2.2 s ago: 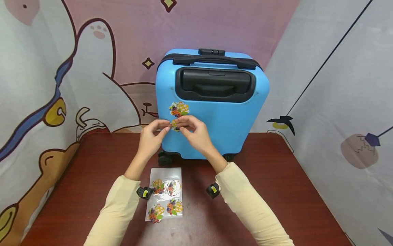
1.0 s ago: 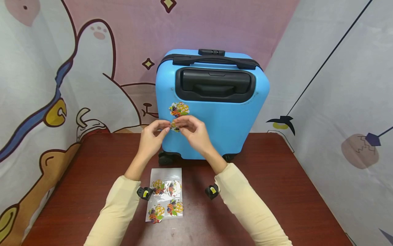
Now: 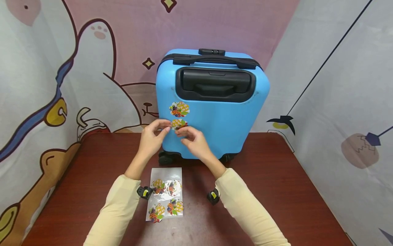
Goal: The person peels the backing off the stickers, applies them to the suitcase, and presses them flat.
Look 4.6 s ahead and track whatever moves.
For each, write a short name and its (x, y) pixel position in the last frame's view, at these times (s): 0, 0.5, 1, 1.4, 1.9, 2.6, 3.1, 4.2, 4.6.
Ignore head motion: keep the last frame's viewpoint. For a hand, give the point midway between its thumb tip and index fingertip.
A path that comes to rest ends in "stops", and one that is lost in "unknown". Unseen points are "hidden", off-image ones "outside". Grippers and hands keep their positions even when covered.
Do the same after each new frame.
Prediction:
right hand: (184, 136) (181, 123) (183, 134) (182, 135) (183, 126) (182, 132) (188, 131) (187, 134) (188, 137)

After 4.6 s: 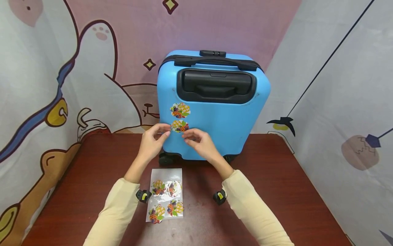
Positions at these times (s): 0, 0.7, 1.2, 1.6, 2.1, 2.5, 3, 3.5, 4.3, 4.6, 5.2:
colorful fruit sticker: (158, 187) (158, 187) (158, 187) (158, 187) (158, 187) (159, 189) (159, 187) (160, 183) (162, 182) (165, 182) (166, 183)
left hand: (174, 129) (162, 154) (157, 171) (155, 179) (155, 184) (156, 186) (157, 184) (158, 179) (159, 177) (163, 178) (164, 178)
right hand: (188, 138) (187, 162) (187, 176) (188, 181) (186, 183) (186, 184) (187, 183) (188, 180) (185, 174) (179, 175) (175, 178)

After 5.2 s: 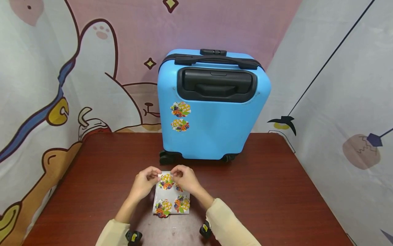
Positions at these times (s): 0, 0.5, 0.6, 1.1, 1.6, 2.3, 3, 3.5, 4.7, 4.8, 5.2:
colorful fruit sticker: (166, 182) (166, 182) (166, 182) (166, 183) (168, 183) (171, 183) (172, 179) (173, 179) (180, 156) (180, 154) (180, 148)
colorful fruit sticker: (181, 187) (180, 188) (180, 189) (179, 189) (179, 187) (176, 186) (176, 181) (176, 177) stops
left hand: (165, 177) (165, 177) (165, 178) (165, 177) (161, 178) (156, 181) (165, 179) (169, 180) (177, 154) (177, 152) (178, 146)
right hand: (175, 177) (175, 178) (175, 179) (175, 180) (176, 181) (181, 181) (181, 178) (181, 177) (189, 154) (189, 152) (189, 146)

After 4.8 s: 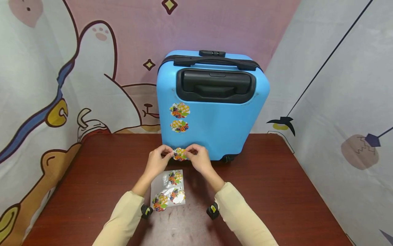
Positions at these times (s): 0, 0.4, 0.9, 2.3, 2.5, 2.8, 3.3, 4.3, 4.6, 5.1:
colorful fruit sticker: (179, 154) (180, 149) (180, 145) (182, 141) stops
left hand: (177, 153) (177, 147) (178, 143) stops
right hand: (188, 153) (189, 147) (189, 144) (191, 140) (191, 140) (192, 140) (194, 141) (186, 139) (185, 140) (184, 147)

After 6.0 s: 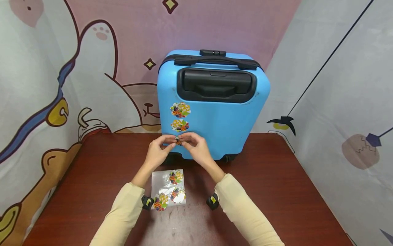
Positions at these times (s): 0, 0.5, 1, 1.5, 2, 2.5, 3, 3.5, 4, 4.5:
left hand: (179, 141) (179, 141) (179, 141) (179, 141) (179, 142) (180, 142) (179, 142) (179, 142) (178, 145) (170, 154)
right hand: (185, 140) (185, 149) (187, 141) (193, 143) (189, 146) (190, 148) (190, 148) (191, 148) (191, 149) (191, 157)

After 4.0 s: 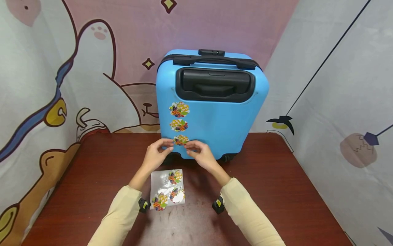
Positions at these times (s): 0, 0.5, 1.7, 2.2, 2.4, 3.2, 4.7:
left hand: (177, 145) (169, 153) (154, 176) stops
right hand: (190, 148) (190, 156) (187, 178) stops

